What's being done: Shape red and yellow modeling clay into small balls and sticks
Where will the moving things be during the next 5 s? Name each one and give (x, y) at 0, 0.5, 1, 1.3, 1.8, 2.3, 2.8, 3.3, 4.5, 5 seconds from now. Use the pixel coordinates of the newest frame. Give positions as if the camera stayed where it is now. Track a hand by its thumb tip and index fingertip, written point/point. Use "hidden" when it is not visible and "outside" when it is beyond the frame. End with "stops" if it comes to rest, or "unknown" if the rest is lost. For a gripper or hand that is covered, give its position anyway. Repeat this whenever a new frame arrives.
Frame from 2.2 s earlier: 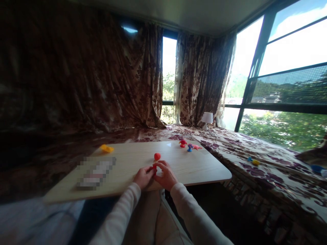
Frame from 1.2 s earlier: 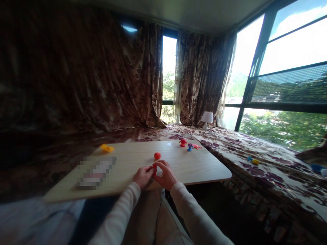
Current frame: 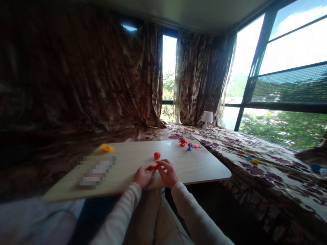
right hand: (160, 168)/(155, 163) (160, 168)/(156, 168) (160, 169)/(155, 169) (160, 170)/(153, 169) (162, 171)/(153, 167) (165, 170)/(156, 167) (164, 170)/(155, 167) (163, 171)/(152, 169) (158, 170)/(154, 168) (156, 170)/(155, 170)

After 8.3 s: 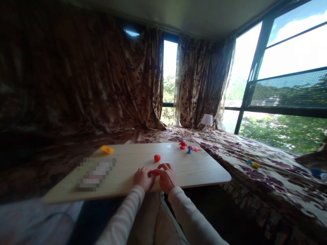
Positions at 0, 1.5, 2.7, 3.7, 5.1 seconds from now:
left hand: (153, 174)/(153, 173) (152, 172)/(153, 172) (150, 176)/(154, 168) (146, 174)/(149, 173) (152, 174)/(151, 173)
right hand: (163, 175)/(151, 171) (161, 168)/(159, 166) (165, 176)/(155, 169) (159, 178)/(150, 174) (164, 173)/(156, 168)

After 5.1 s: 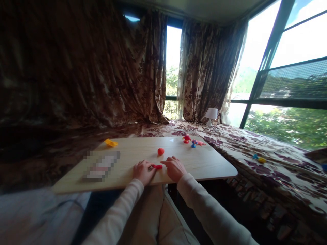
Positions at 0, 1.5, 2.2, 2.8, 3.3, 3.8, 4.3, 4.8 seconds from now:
right hand: (168, 167)/(160, 162) (159, 164)/(156, 161) stops

